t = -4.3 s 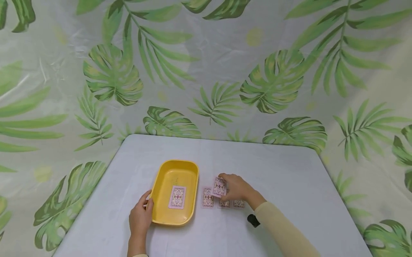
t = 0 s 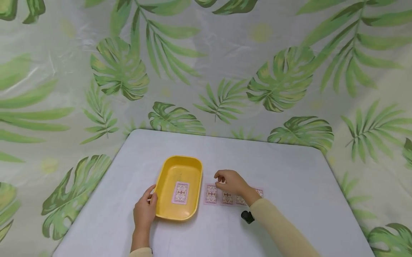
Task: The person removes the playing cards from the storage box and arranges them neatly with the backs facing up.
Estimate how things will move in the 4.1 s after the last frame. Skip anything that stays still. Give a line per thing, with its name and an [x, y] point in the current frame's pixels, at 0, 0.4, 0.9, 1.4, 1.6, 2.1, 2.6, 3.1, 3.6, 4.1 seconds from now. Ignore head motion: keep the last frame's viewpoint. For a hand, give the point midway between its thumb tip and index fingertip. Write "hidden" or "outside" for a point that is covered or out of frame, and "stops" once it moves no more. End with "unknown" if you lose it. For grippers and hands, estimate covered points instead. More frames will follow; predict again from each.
right hand: [218, 181] [202, 180] [190, 187] [187, 190] [186, 191] [185, 190] [186, 191] [186, 190] [185, 189] [186, 187]

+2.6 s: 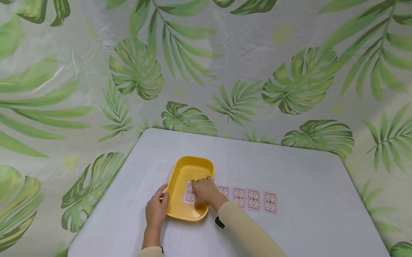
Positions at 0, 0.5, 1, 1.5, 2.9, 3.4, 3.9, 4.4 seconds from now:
pink-backed playing card: [191, 193] [191, 193] [191, 192] [192, 189] [247, 192] [263, 197] [280, 201] [290, 206]
right hand: [197, 192] [197, 191] [196, 189] [197, 187] [250, 191] [266, 196] [283, 201] [293, 206]

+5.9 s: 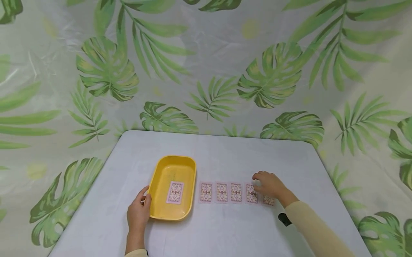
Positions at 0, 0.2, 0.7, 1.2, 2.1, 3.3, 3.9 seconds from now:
right hand: [256, 183] [247, 181] [228, 175] [210, 175] [180, 189] stops

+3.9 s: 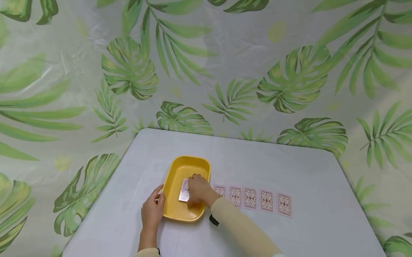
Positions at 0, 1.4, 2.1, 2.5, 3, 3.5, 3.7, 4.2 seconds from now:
pink-backed playing card: [186, 191] [210, 180] [224, 183] [234, 185] [248, 188] [264, 193] [269, 195] [284, 202]
right hand: [192, 192] [214, 180] [226, 183] [237, 186] [251, 189] [267, 194] [273, 197] [288, 204]

